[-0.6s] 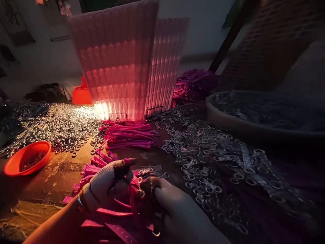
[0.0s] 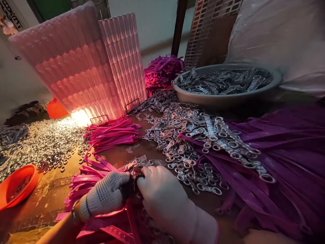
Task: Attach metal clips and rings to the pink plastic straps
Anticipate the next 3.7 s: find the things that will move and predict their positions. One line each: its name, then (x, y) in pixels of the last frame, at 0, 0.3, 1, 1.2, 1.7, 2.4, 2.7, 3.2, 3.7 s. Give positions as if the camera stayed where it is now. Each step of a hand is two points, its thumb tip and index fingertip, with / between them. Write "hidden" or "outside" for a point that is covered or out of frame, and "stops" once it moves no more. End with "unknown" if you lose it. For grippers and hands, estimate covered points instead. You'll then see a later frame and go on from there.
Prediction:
metal clip with ring: (136, 172) (136, 175) (130, 185) hidden hidden hidden hidden hidden hidden
pink plastic strap: (132, 218) (133, 218) (104, 182) (108, 182) hidden hidden hidden hidden hidden
metal clip with ring: hidden hidden hidden hidden (166, 144) (137, 167) (136, 166) (142, 160) (147, 162)
left hand: (139, 187)/(134, 196) (138, 182)/(135, 194) (91, 177)/(92, 178) (100, 166)/(104, 162) (124, 168)/(129, 167) (137, 174)/(136, 180) (133, 171)/(131, 174) (130, 147)/(132, 150) (134, 135)/(134, 133)
right hand: (144, 185)/(145, 190) (154, 189)/(144, 185) (141, 186)/(138, 185) (152, 163)/(150, 161) (172, 147)/(169, 150) (139, 171)/(131, 163) (145, 174)/(133, 163) (151, 170)/(147, 172) (154, 174)/(149, 175)

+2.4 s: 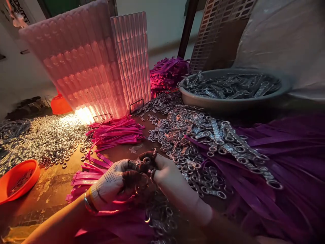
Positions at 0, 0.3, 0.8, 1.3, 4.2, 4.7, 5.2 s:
metal clip with ring: (143, 166) (141, 165) (146, 160) (151, 162) hidden hidden (127, 180)
pink plastic strap: hidden hidden (119, 138) (120, 133) hidden hidden (110, 187)
left hand: (144, 173)/(142, 179) (138, 170)/(136, 173) (135, 146)/(137, 149) (138, 134)/(138, 132) unknown
right hand: (145, 170)/(137, 161) (150, 173)/(137, 161) (156, 170)/(151, 171) (159, 174)/(153, 175) unknown

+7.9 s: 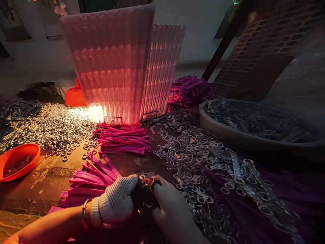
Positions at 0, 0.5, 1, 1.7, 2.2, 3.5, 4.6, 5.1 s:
metal clip with ring: (145, 183) (162, 171) (159, 174) (149, 181) (139, 194) hidden hidden hidden
pink plastic strap: hidden (129, 137) (127, 147) (125, 167) (122, 167) hidden hidden hidden
metal clip with ring: hidden hidden hidden hidden hidden (145, 179) (156, 175) (163, 171)
pink plastic strap: hidden hidden hidden hidden hidden hidden (128, 140) (121, 143)
left hand: (145, 197)/(143, 196) (150, 151)/(153, 152) unknown
right hand: (159, 202)/(148, 193) (170, 189)/(160, 186) (173, 192)/(160, 183) (162, 198)/(151, 191) (150, 199)/(145, 197) (155, 186)/(143, 174) (163, 194)/(156, 192) (169, 188)/(160, 183)

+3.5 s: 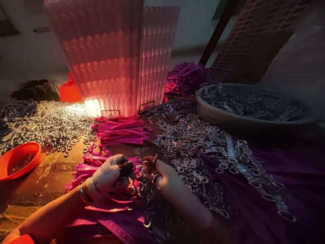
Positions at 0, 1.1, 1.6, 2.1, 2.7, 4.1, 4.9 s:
metal clip with ring: (144, 167) (154, 162) (160, 157) (147, 168) (140, 171) hidden hidden
pink plastic strap: hidden (126, 132) (119, 135) (125, 148) (126, 153) hidden hidden
metal clip with ring: hidden hidden hidden hidden hidden (167, 148) (139, 170)
left hand: (135, 163)/(132, 174) (157, 135)/(155, 132) (143, 141)/(144, 142) (145, 175)/(140, 177) (137, 173)/(133, 180) (126, 164)/(131, 159) (141, 183)/(136, 182)
right hand: (154, 172)/(141, 162) (161, 179)/(155, 177) (167, 172)/(158, 168) (156, 178)/(149, 179) (153, 183)/(144, 177) (171, 154)/(166, 152) (153, 181)/(144, 178)

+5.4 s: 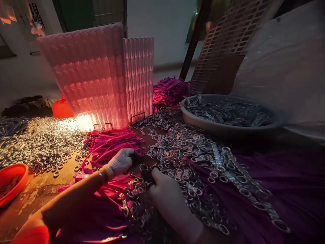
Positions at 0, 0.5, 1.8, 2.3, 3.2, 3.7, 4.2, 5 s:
metal clip with ring: (145, 169) (149, 163) (133, 186) hidden hidden hidden hidden hidden
pink plastic strap: hidden (109, 152) (118, 183) (91, 185) hidden hidden hidden hidden
metal clip with ring: hidden hidden hidden (163, 167) (137, 180) (134, 182) (134, 185) (151, 164)
right hand: (155, 186)/(149, 184) (161, 180)/(151, 177) (139, 201)/(135, 196) (167, 172)/(164, 173) (136, 188)/(131, 176) (138, 189)/(129, 179) (141, 199)/(134, 198) (159, 180)/(149, 175)

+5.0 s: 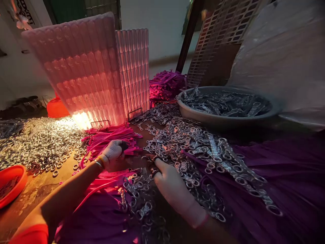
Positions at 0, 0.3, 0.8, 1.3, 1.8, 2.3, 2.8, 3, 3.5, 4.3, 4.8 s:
metal clip with ring: (148, 159) (135, 174) (131, 178) (132, 188) (131, 184) hidden hidden hidden hidden hidden hidden
pink plastic strap: (109, 148) (101, 163) (101, 165) (103, 168) (105, 182) hidden hidden hidden hidden hidden hidden
metal clip with ring: hidden hidden hidden hidden hidden (168, 165) (147, 168) (129, 178) (136, 176) (139, 167) (132, 184)
pink plastic strap: hidden hidden hidden hidden hidden hidden hidden hidden hidden (104, 154) (109, 169)
left hand: (130, 148)/(131, 149) (131, 169)/(128, 176) (127, 186)/(130, 192) (127, 189)/(126, 197) (99, 181)/(102, 178) (114, 179)/(120, 171) (120, 175)/(118, 189) (127, 180)/(124, 192) (129, 174)/(127, 185) (126, 157)/(126, 165) (128, 188)/(123, 196)
right hand: (157, 174)/(147, 170) (147, 184)/(139, 183) (145, 193)/(136, 186) (140, 196)/(138, 193) (143, 193)/(142, 190) (178, 170)/(171, 173) (151, 173)/(142, 168) (133, 190)/(123, 179) (140, 195)/(134, 194) (152, 182)/(140, 177) (141, 191)/(139, 195)

